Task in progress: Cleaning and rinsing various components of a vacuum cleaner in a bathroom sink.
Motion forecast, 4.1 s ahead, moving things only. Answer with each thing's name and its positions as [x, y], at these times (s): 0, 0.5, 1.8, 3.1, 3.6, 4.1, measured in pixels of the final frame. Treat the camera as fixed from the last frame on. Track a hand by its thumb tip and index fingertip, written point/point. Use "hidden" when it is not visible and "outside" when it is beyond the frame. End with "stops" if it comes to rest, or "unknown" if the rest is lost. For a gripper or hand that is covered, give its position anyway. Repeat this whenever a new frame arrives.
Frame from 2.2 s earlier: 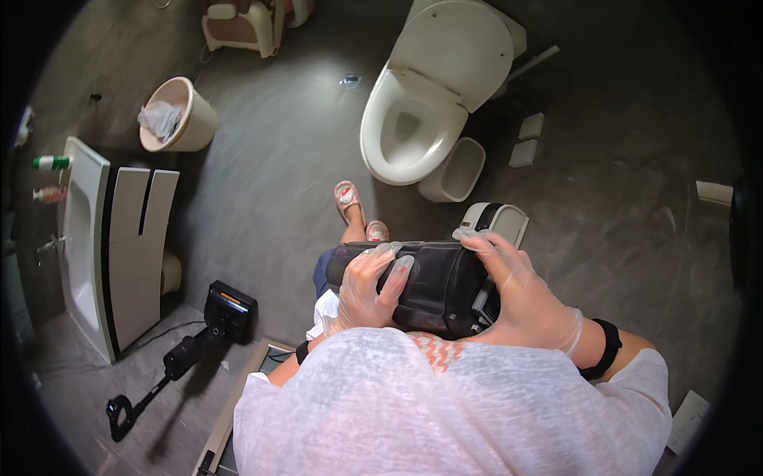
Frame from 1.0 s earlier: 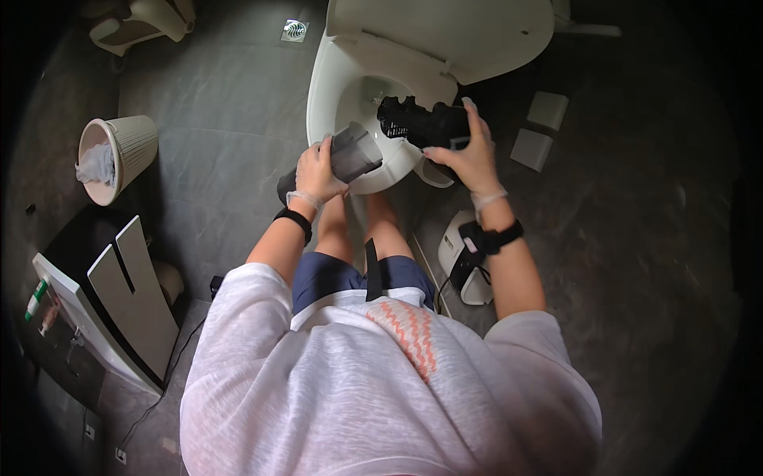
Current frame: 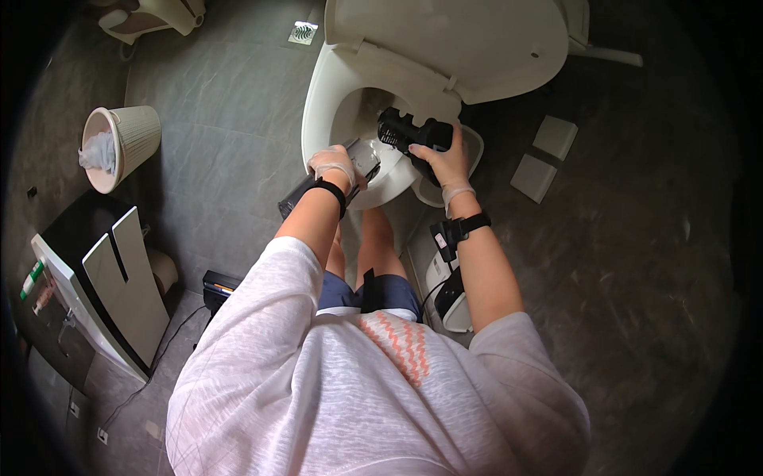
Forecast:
translucent grey vacuum water tank: [340, 174] [344, 174] [214, 397] [81, 370] [80, 328] [79, 352]
black tank lid with filter insert: [416, 133] [431, 151] [210, 473] [69, 379] [68, 331] [66, 364]
left hand: [360, 183]/[334, 156] [352, 194]/[335, 140] [236, 423]/[179, 422] [88, 377]/[62, 368] [86, 341]/[61, 320] [77, 358]/[65, 357]
right hand: [414, 147]/[451, 117] [459, 157]/[468, 132] outside/[164, 461] [71, 386]/[48, 355] unknown

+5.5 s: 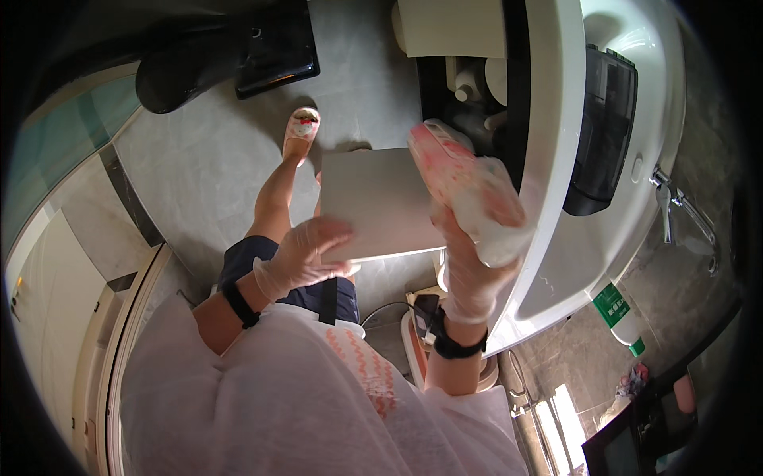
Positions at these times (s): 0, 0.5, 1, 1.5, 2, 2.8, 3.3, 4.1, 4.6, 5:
pink pump soap bottle: [463, 184] [435, 172] [422, 129] [451, 150] [446, 146] [446, 55] [455, 56] [455, 56] hidden hidden
white cabinet door with black slit: [379, 202] [371, 218] [371, 218] [371, 218] [371, 218] [371, 218] [371, 218] [371, 218] [371, 218] [345, 232]
plain white cabinet door: [451, 29] [451, 29] [451, 29] [451, 29] [405, 14] outside outside outside outside outside
left hand: [346, 253]/[347, 233] [369, 122]/[392, 142] [423, 76]/[430, 85] [470, 89]/[464, 97] [380, 35]/[396, 40] outside outside outside/[301, 0] [331, 11]/[343, 15] [345, 206]/[343, 223]
right hand: [445, 210]/[484, 188] [411, 202]/[431, 189] [507, 206]/[461, 173] [452, 184]/[428, 175] [463, 153]/[436, 155] [466, 49]/[458, 45] [477, 55]/[472, 49] [457, 64]/[450, 67] [417, 248]/[398, 210] [571, 375]/[567, 361]

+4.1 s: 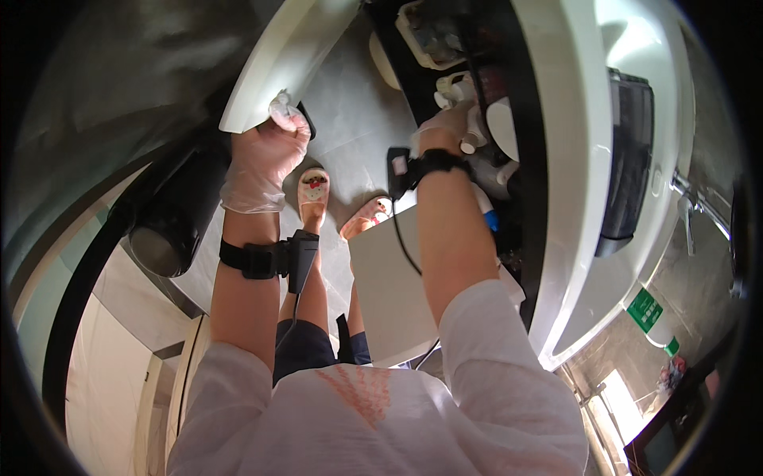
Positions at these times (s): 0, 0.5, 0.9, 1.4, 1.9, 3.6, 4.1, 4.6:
white cabinet door with black slit: [391, 292] [391, 292] [379, 311] [328, 213] [396, 205] hidden [513, 416] [513, 416]
plain white cabinet door: [286, 62] [302, 32] [398, 72] stops
pink plastic basin: hidden hidden hidden [527, 318] [527, 318] [481, 413] [464, 415] [469, 419]
pale blue-white cloth: hidden hidden hidden [535, 292] [535, 292] [495, 346] [512, 387] [645, 349]
left hand: [250, 88]/[272, 88] [309, 87]/[324, 87] [377, 321]/[378, 325] [317, 251]/[293, 247] [401, 269]/[387, 241] [491, 378]/[504, 385] [531, 417]/[535, 411] [659, 385]/[668, 372]
right hand: [458, 98]/[452, 101] [442, 398]/[425, 358] [606, 402]/[601, 391] [574, 406]/[569, 393] [480, 362]/[476, 360] [436, 416]/[440, 408] [418, 415]/[421, 408] [420, 421]/[422, 416]

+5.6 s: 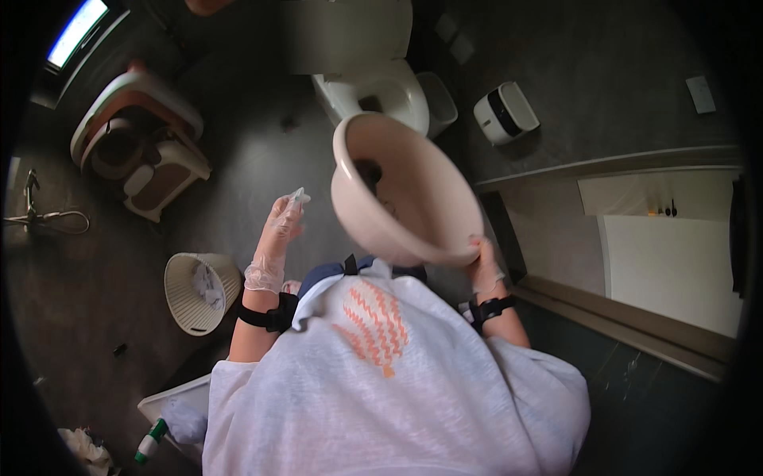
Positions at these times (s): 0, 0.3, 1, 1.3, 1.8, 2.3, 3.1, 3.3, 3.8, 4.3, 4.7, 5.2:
pink plastic basin: [408, 190] [373, 154] [373, 109] [375, 112] [386, 99] [384, 96] [336, 148] [342, 139] [328, 147] [313, 152] [355, 196] [409, 298]
crumpled grey rag: [368, 175] [368, 175] [368, 175] [368, 175] [368, 175] [418, 89] hidden hidden hidden hidden hidden hidden
grey trash bin lid: [438, 100] [438, 100] [413, 105] [406, 112] [425, 79] [425, 79] [400, 118] [391, 115] [391, 115] [391, 115] hidden hidden
left hand: [295, 196]/[299, 189] [320, 159]/[311, 157] [374, 70]/[363, 73] [382, 72]/[374, 74] [389, 70]/[379, 73] [383, 75]/[377, 77] [334, 130]/[327, 136] [338, 138]/[334, 142] [340, 201]/[335, 198] [334, 203]/[332, 207] [393, 241]/[391, 248] [467, 318]/[458, 323]
right hand: [471, 234]/[460, 223] [435, 183]/[421, 182] [405, 132]/[401, 123] [395, 135]/[393, 121] [419, 95]/[423, 84] [425, 96]/[421, 84] [398, 140]/[396, 129] [388, 87]/[391, 83] [322, 9]/[328, 14] [317, 17]/[328, 21] [313, 9]/[326, 12] [283, 73]/[281, 71]

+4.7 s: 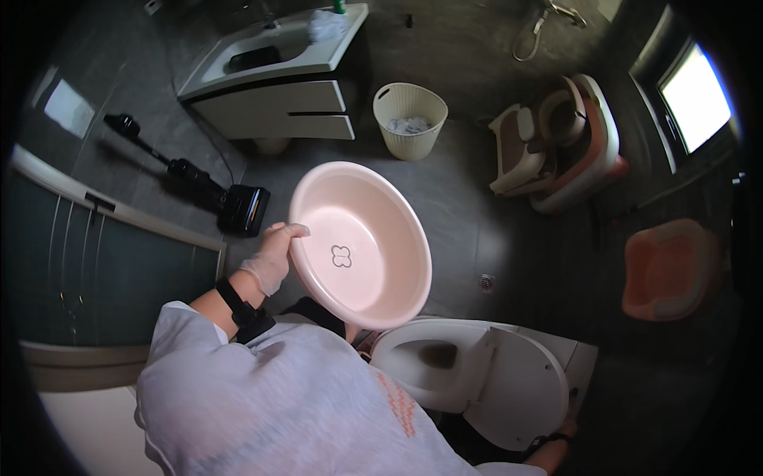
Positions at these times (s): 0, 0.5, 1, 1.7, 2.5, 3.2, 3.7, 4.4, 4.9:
translucent grey vacuum water tank: [250, 59] [250, 59] [250, 59] [250, 59] [262, 56] [257, 52] [286, 28] [244, 32] [219, 23]
black tank lid with filter insert: [274, 55] [274, 55] [274, 55] [274, 55] [265, 66] [271, 58] [285, 44] [260, 28] [237, 3]
pink plastic basin: [359, 246] [273, 202] [217, 132] [198, 105] [213, 72] [204, 55] [243, 61] [248, 42] [248, 42]
left hand: [303, 229]/[301, 227] [212, 216]/[217, 214] [166, 165]/[170, 164] [155, 124]/[160, 126] [168, 84]/[173, 88] [165, 66]/[169, 66] [202, 63]/[205, 66] [218, 34]/[226, 28] [202, 34]/[213, 35]
right hand: [574, 385]/[562, 407] [518, 296]/[522, 300] [290, 84]/[308, 73] [273, 70]/[282, 57] [271, 74]/[283, 68] [290, 59]/[289, 67] [303, 40]/[307, 55] [279, 21]/[280, 36] [261, 6]/[265, 17]

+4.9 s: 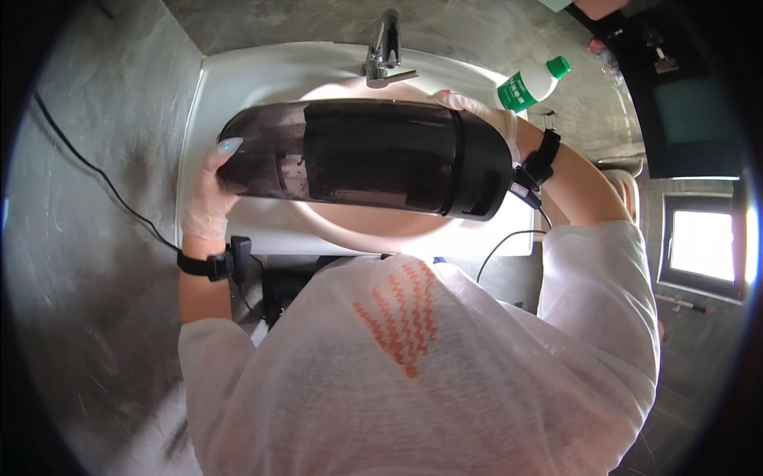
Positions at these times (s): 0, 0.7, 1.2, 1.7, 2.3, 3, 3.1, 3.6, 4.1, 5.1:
translucent grey vacuum water tank: [340, 155] [332, 158] [265, 179] [236, 177] [211, 138] [207, 102] stops
black tank lid with filter insert: [479, 167] [455, 143] [451, 122] [444, 117] [443, 126] [435, 128] [436, 117] [432, 131] [364, 101] [335, 114]
left hand: [226, 139]/[253, 127] [219, 168]/[238, 153] [168, 210]/[188, 186] [157, 229]/[168, 203] [169, 180]/[191, 162] [170, 137]/[173, 143] [211, 128]/[193, 124] [383, 145]/[369, 104] [324, 109]/[292, 106] [311, 120]/[284, 108]
right hand: [446, 102]/[423, 112] [435, 134]/[417, 109] [492, 99]/[485, 94] [467, 95]/[479, 92] [485, 112]/[488, 112] [472, 120]/[474, 113] [466, 117]/[471, 99] [405, 147]/[390, 108] [399, 85]/[391, 79] [352, 153]/[350, 118]

